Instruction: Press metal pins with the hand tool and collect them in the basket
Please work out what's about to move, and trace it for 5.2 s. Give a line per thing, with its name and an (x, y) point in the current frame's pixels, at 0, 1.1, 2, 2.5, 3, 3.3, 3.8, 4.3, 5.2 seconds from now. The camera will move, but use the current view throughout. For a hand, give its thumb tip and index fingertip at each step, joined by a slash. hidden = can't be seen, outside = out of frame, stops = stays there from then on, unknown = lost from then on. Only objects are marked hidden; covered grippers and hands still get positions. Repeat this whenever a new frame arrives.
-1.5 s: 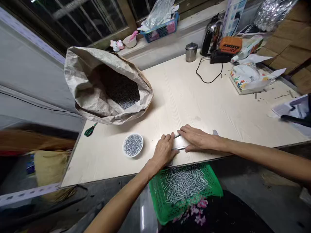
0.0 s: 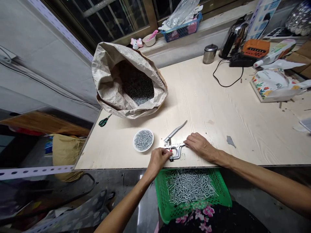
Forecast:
silver hand press pliers: (176, 144) (178, 144) (178, 143) (178, 143) (177, 145) (178, 145) (178, 149) (179, 148) (187, 147)
small metal pin: hidden hidden hidden (166, 151) (171, 156) (172, 155) (174, 159) (174, 159) hidden
left hand: (173, 152)/(170, 157) (165, 162)/(167, 165) (141, 144)/(143, 144) (169, 151)/(167, 151) (173, 153)/(171, 156) (174, 152)/(171, 155) (176, 159)/(174, 163) (178, 159)/(175, 164) (192, 148)/(189, 133)
right hand: (186, 144)/(185, 145) (186, 143)/(186, 143) (186, 143)/(185, 144) (187, 143)/(187, 145) (187, 146)/(185, 147) (187, 145)/(187, 147) (186, 151)/(187, 149) (191, 152)/(182, 133) (196, 150)/(190, 137)

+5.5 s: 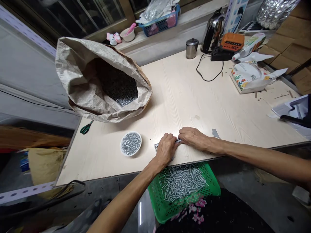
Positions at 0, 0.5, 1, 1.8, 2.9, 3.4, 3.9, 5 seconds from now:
silver hand press pliers: (177, 141) (169, 148) (168, 147) (169, 146) (169, 146) (168, 146) (169, 146) (171, 148)
left hand: (180, 142)/(177, 144) (157, 151)/(156, 156) (161, 156)/(160, 159) (123, 145)/(125, 147) (129, 142)/(132, 141) (162, 155)/(162, 156) (165, 155)/(163, 158) (168, 158)/(164, 166)
right hand: (179, 140)/(183, 142) (181, 136)/(178, 134) (175, 146)/(178, 147) (177, 145)/(177, 146) (177, 145)/(177, 145) (179, 144)/(179, 147) (179, 144)/(179, 147) (182, 152)/(173, 131)

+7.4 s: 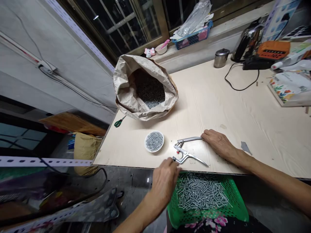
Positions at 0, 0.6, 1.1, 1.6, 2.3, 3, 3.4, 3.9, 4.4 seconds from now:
silver hand press pliers: (185, 151) (184, 151) (184, 150) (187, 148) (186, 150) (188, 151) (195, 150) (198, 144) (186, 147)
small metal pin: hidden hidden (171, 146) (179, 154) (180, 159) (181, 161) hidden hidden hidden
left hand: (176, 165)/(177, 168) (155, 139)/(155, 141) (170, 147)/(171, 146) (180, 153)/(177, 155) (184, 160)/(178, 162) (182, 158)/(178, 163) (199, 154)/(199, 136) (200, 146)/(198, 146) (175, 154)/(173, 159)
right hand: (208, 137)/(206, 143) (207, 138)/(204, 142) (193, 157)/(194, 156) (197, 151)/(197, 155) (194, 154)/(195, 152) (200, 154)/(193, 138) (205, 155)/(197, 138) (202, 144)/(202, 144) (201, 148)/(197, 144)

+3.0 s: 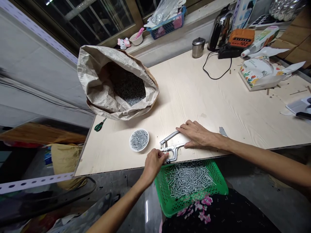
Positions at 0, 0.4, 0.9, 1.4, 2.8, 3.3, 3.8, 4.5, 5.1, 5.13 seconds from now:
silver hand press pliers: (173, 145) (180, 143) (182, 137) (171, 142) (171, 141) (171, 140) (170, 142) (173, 145) stops
small metal pin: hidden hidden hidden hidden hidden (135, 136) (165, 152) (168, 155) stops
left hand: (168, 153)/(165, 158) (184, 146)/(183, 129) (185, 138)/(183, 138) (162, 150)/(160, 155) (132, 134)/(133, 137) (136, 136)/(137, 138) (166, 150)/(166, 153) (172, 156)/(165, 161) stops
right hand: (184, 146)/(177, 131) (189, 146)/(180, 131) (186, 135)/(186, 136) (184, 141)/(181, 137) (181, 140)/(181, 142) (180, 139)/(181, 141) (182, 140)/(181, 143) (182, 141)/(184, 145) (185, 147)/(175, 128) (185, 147)/(175, 128)

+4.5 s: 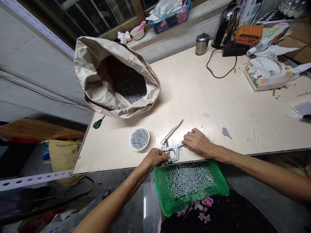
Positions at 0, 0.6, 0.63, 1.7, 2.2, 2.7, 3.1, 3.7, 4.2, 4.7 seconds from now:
silver hand press pliers: (174, 145) (175, 144) (175, 144) (182, 138) (172, 145) (172, 143) (173, 140) stops
small metal pin: hidden hidden hidden hidden hidden hidden hidden hidden (141, 137) (164, 148)
left hand: (173, 157)/(166, 161) (174, 156)/(168, 160) (174, 156)/(168, 160) (184, 139)/(183, 140) (161, 152)/(160, 156) (165, 153)/(164, 158) (161, 148)/(162, 152) (141, 135)/(142, 137) (142, 137)/(142, 140) (166, 148)/(163, 149)
right hand: (184, 142)/(185, 145) (187, 148)/(176, 127) (187, 148)/(177, 128) (185, 137)/(187, 138) (186, 144)/(184, 140) (182, 143)/(185, 145) (185, 140)/(187, 144) stops

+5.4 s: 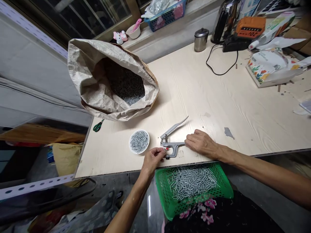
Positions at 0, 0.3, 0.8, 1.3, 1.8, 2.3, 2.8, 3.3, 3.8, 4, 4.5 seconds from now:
silver hand press pliers: (173, 142) (173, 144) (174, 147) (175, 147) (176, 147) (176, 148) (180, 147) (184, 138) (173, 146) (173, 147) (172, 143)
small metal pin: (167, 151) (167, 153) (169, 158) (170, 159) (169, 159) (169, 158) hidden hidden hidden hidden hidden
left hand: (168, 149)/(166, 152) (170, 153)/(166, 155) (173, 160)/(166, 164) (174, 160)/(168, 162) (174, 159)/(168, 163) (174, 159)/(170, 162) (180, 151)/(177, 142) (187, 140)/(186, 141) (160, 151)/(161, 150) (163, 153)/(161, 157) (168, 153)/(165, 156)

